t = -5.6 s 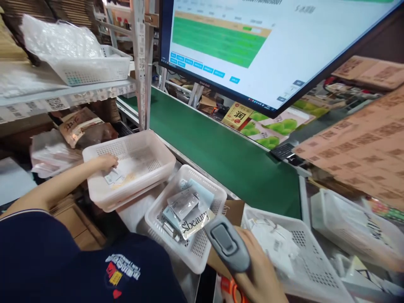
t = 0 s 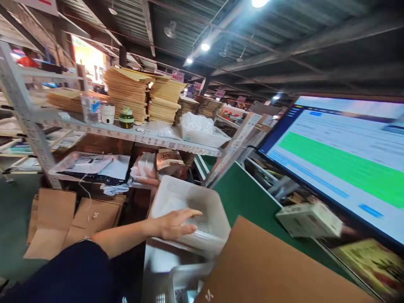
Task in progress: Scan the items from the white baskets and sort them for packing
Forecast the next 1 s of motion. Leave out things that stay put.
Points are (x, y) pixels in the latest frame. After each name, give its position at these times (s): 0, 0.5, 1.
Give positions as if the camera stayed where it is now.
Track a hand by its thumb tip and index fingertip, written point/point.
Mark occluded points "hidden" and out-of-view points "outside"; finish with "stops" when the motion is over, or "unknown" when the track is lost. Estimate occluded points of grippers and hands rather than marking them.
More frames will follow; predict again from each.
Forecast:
left hand: (197, 228)/(202, 216) outside outside

